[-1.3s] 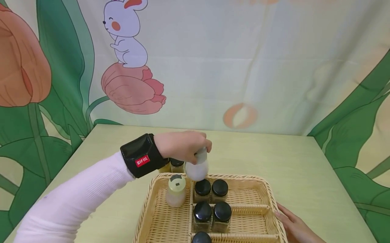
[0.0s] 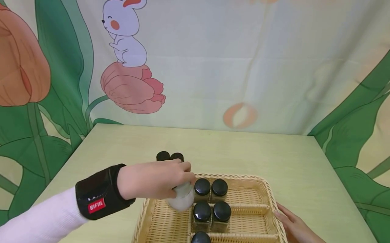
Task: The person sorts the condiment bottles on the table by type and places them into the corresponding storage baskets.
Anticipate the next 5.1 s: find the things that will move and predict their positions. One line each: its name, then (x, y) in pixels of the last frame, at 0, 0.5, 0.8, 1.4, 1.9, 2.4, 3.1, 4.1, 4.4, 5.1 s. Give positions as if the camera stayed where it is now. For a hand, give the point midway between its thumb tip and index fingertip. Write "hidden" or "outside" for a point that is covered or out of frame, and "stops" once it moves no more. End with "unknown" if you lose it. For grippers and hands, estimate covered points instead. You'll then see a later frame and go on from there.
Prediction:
white shaker bottle with grey lid: (181, 196) (178, 209) (175, 213) (175, 215) (175, 216) (174, 217) (174, 219) (174, 218) (174, 215) (174, 215)
left hand: (180, 182) (178, 194) (176, 197) (175, 200) (176, 202) (175, 202) (176, 205) (180, 206) (181, 197) (179, 166)

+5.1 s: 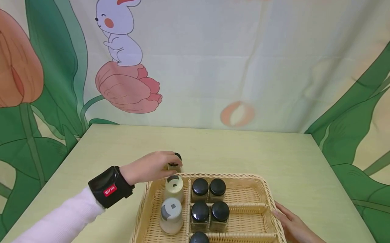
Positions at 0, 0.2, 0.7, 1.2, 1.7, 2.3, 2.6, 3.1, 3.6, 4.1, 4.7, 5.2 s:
black-lidded jar of brown spice: (175, 163) (175, 163) (175, 163) (175, 164) (176, 163) (176, 164) (177, 164) (178, 161) (182, 157) (189, 151) (210, 153) (226, 159)
left hand: (177, 166) (176, 161) (177, 157) (176, 158) (178, 158) (178, 160) (179, 160) (180, 155) (184, 150) (190, 145) (207, 144) (223, 149)

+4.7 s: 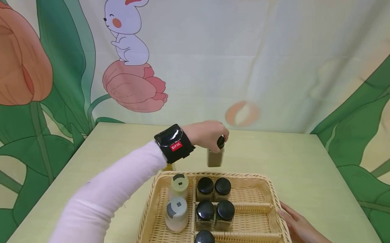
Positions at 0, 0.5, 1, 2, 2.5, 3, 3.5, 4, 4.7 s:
black-lidded jar of brown spice: (216, 152) (233, 158) (242, 167) (243, 185) (242, 189) (240, 191) stops
left hand: (213, 143) (229, 148) (239, 155) (240, 172) (238, 175) (237, 176) (236, 178) (235, 180) (235, 184)

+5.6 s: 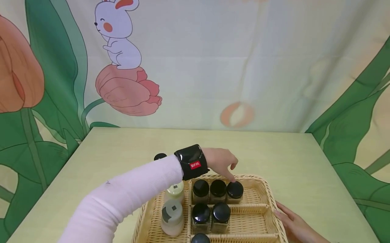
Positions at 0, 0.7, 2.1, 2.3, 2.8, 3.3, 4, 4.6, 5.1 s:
black-lidded jar of yellow spice: (160, 157) hidden (161, 165) (161, 165) (161, 165) (162, 161) (177, 146) (196, 165) (208, 188)
left hand: (224, 170) (198, 156) (165, 159) (165, 159) (164, 160) (165, 152) (180, 140) (198, 156) (210, 175)

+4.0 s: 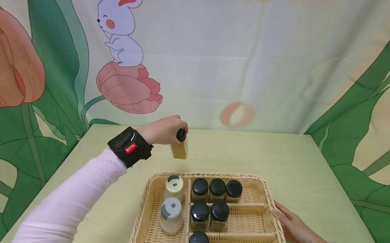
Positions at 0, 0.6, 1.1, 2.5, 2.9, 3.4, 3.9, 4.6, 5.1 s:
black-lidded jar of yellow spice: (180, 144) (200, 162) (213, 183) hidden hidden hidden hidden hidden hidden
left hand: (181, 138) (199, 154) (211, 173) outside (230, 240) outside outside outside outside

